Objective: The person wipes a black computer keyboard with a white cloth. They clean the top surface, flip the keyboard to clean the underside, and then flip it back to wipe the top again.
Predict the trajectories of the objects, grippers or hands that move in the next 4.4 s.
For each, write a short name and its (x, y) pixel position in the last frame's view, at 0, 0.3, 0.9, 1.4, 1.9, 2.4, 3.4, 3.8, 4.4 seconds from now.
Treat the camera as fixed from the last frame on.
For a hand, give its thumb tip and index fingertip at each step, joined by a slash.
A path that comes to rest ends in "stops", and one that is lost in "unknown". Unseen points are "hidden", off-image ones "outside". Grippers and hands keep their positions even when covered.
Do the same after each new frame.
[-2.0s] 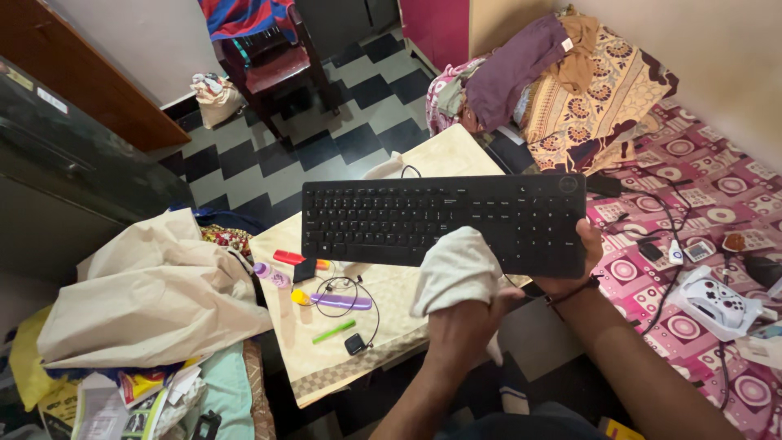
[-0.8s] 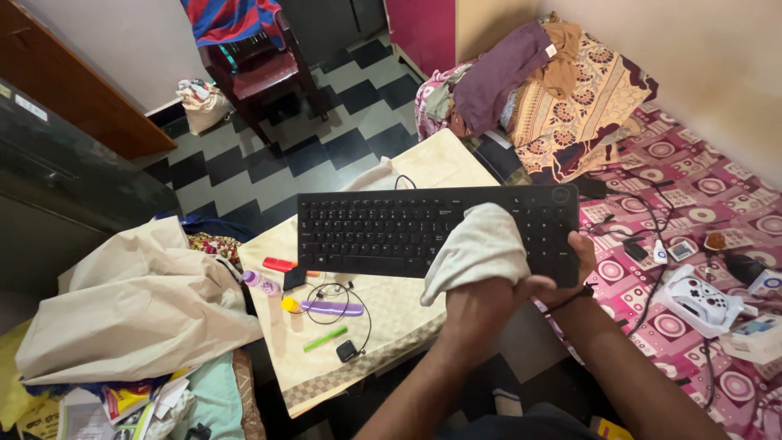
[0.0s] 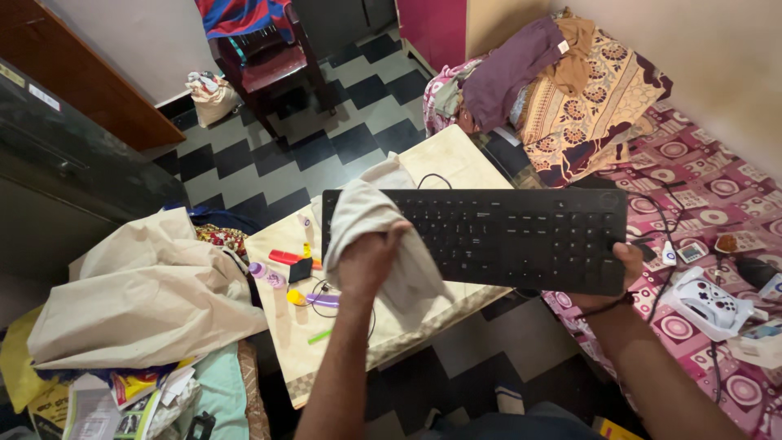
black computer keyboard: (472, 238) (482, 238) (469, 236) (464, 238) (460, 238) (472, 234) (493, 236) (494, 232) (501, 244)
white wiping cloth: (379, 238) (352, 241) (452, 232) (562, 238) (569, 243) (485, 238) (365, 280) (320, 300) (447, 290)
left hand: (409, 223)/(385, 220) (364, 216)/(353, 217) (531, 245)/(489, 234) (667, 291)/(608, 250) (680, 293)/(617, 242) (557, 250)/(516, 225) (338, 244)/(338, 233) (340, 273)/(339, 275) (486, 285)/(479, 278)
right hand: (623, 245)/(586, 215) (633, 240)/(592, 208) (624, 242)/(583, 210) (613, 248)/(574, 218) (599, 250)/(560, 222) (626, 246)/(586, 212) (645, 244)/(606, 215) (644, 239)/(604, 206) (645, 254)/(609, 223)

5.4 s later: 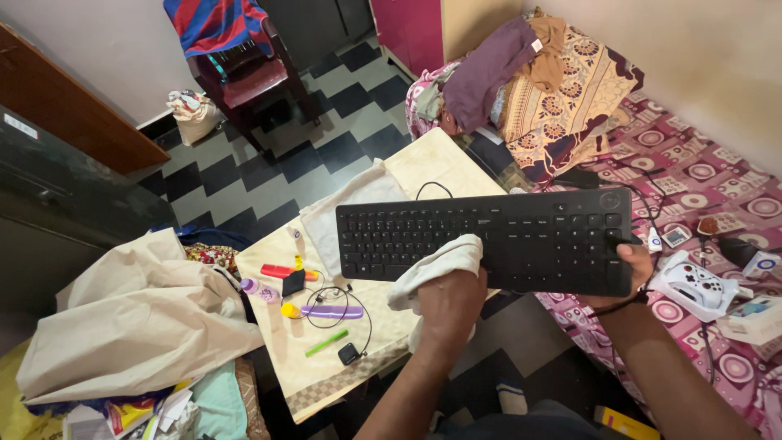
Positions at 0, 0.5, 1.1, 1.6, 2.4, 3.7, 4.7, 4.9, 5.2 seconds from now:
black computer keyboard: (481, 242) (479, 243) (473, 244) (474, 242) (476, 241) (467, 244) (481, 252) (495, 250) (500, 250)
white wiping cloth: (437, 271) (440, 266) (468, 289) (474, 278) (497, 251) (530, 250) (476, 250) (427, 250) (360, 260)
left hand: (481, 264)/(473, 262) (481, 263)/(475, 258) (501, 298)/(497, 282) (535, 321)/(519, 267) (572, 308)/(541, 251) (620, 301)/(582, 251) (514, 276)/(494, 258) (462, 260)/(442, 249) (374, 252)/(368, 266)
right hand: (627, 245)/(588, 218) (624, 242)/(588, 216) (617, 240)/(583, 215) (616, 243)/(581, 213) (605, 238)/(576, 215) (584, 245)/(549, 228) (626, 242)/(588, 218) (637, 242)/(598, 216) (641, 242)/(604, 217)

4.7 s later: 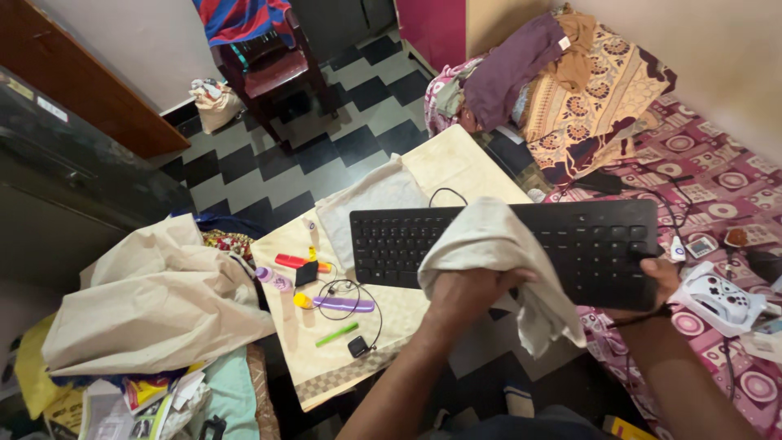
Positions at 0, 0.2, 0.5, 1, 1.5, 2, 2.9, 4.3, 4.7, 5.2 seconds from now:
black computer keyboard: (499, 253) (513, 251) (518, 251) (516, 232) (484, 224) (462, 227) (407, 234) (426, 254) (434, 248) (443, 240)
white wiping cloth: (495, 251) (445, 248) (376, 254) (371, 342) (388, 257) (421, 273) (432, 301) (421, 316) (425, 312) (419, 303)
left hand: (533, 279)/(513, 259) (480, 260)/(459, 248) (390, 247)/(384, 260) (363, 306)/(340, 300) (476, 285)/(440, 226) (474, 255)/(449, 213) (402, 246)/(394, 236) (368, 271)/(378, 255) (371, 265)/(380, 249) (371, 252)/(382, 241)
right hand: (651, 251)/(612, 224) (663, 251)/(623, 223) (668, 251)/(629, 223) (660, 241)/(622, 215) (578, 216)/(549, 190) (513, 214)/(490, 206) (487, 256)/(465, 242) (548, 248)/(527, 239) (560, 246)/(527, 230) (566, 255)/(537, 227)

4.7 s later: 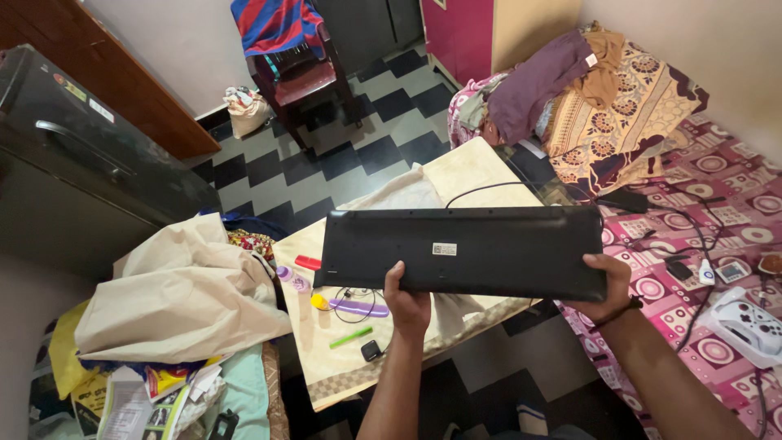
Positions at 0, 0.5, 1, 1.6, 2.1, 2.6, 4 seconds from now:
black computer keyboard: (461, 252) (470, 245) (487, 240) (494, 240) (490, 241) (490, 242) (479, 254)
white wiping cloth: (448, 314) (442, 306) (411, 345) (417, 290) (473, 270) (491, 288) (565, 303)
left hand: (398, 264)/(408, 250) (398, 253)/(408, 244) (409, 312)/(395, 301) (399, 272)/(389, 264) (495, 273)/(493, 255) (492, 266)/(494, 242) (581, 231)/(595, 200)
right hand: (589, 256)/(555, 239) (595, 266)/(565, 236) (606, 269)/(578, 244) (609, 270)/(582, 242) (605, 268)/(578, 245) (604, 271)/(577, 253) (605, 259)/(550, 250)

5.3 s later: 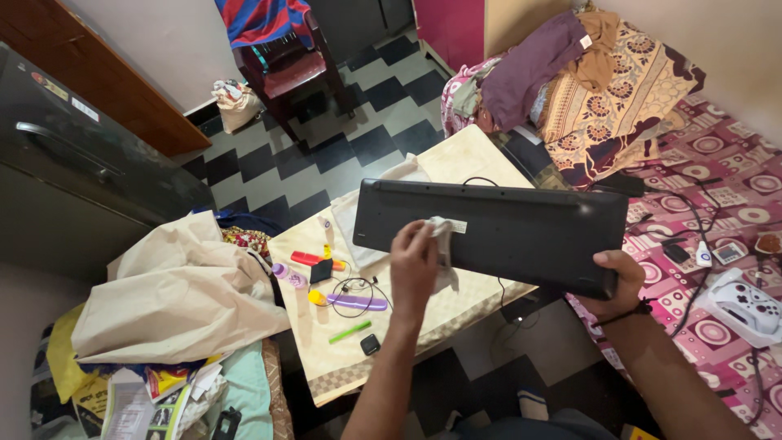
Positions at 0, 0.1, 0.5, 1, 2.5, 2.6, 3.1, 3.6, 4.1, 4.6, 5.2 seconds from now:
black computer keyboard: (486, 233) (488, 233) (483, 236) (496, 236) (519, 199) (516, 201) (536, 212) (549, 217) (552, 216) (548, 214) (556, 221)
white wiping cloth: (440, 253) (459, 252) (567, 268) (512, 271) (401, 265) (400, 266) (414, 269) (400, 259) (405, 263) (413, 250) (411, 237)
left hand: (432, 239)/(430, 224) (453, 242)/(451, 227) (569, 278)/(576, 250) (502, 245)/(506, 220) (369, 230)/(367, 226) (371, 229)/(369, 226) (383, 229)/(383, 226) (383, 214)/(366, 202) (402, 241)/(391, 212) (415, 268)/(412, 240) (409, 215)/(410, 197)
right hand: (602, 257)/(577, 225) (603, 257)/(576, 227) (609, 257)/(566, 243) (635, 253)/(608, 221) (563, 236)/(557, 206) (551, 240)/(541, 208) (530, 243)/(507, 221) (547, 251)/(527, 224) (554, 248)/(531, 216) (555, 244)/(530, 218) (552, 261)/(533, 229)

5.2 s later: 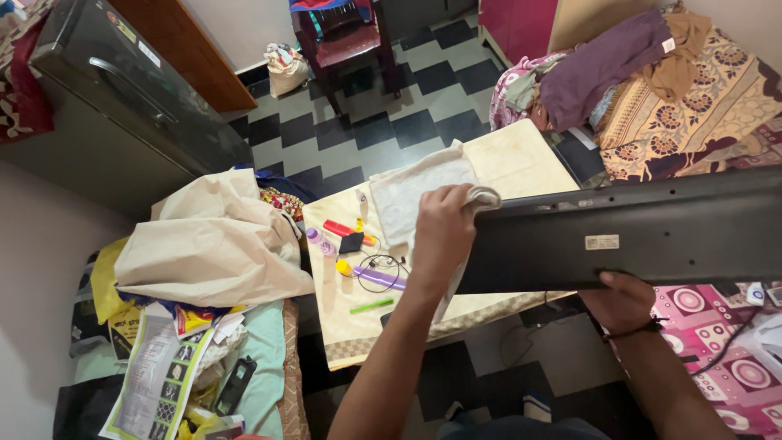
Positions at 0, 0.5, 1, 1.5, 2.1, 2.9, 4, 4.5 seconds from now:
black computer keyboard: (618, 235) (625, 238) (606, 239) (618, 239) (608, 241) (638, 211) (589, 194) (560, 225)
white wiping cloth: (467, 226) (462, 243) (518, 254) (582, 266) (652, 227) (590, 236) (444, 283) (429, 314)
left hand: (468, 203)/(473, 185) (468, 204)/(461, 196) (552, 206)/(550, 203) (620, 195)/(624, 186) (722, 166)/(766, 131) (636, 230)/(676, 207) (413, 215)/(430, 213) (396, 251)/(414, 252)
right hand: (607, 275)/(592, 239) (615, 279)/(604, 246) (582, 287)/(575, 253) (578, 278)/(560, 245) (592, 264)/(570, 236) (610, 253)/(600, 207) (573, 228)/(551, 196) (553, 264)/(541, 241)

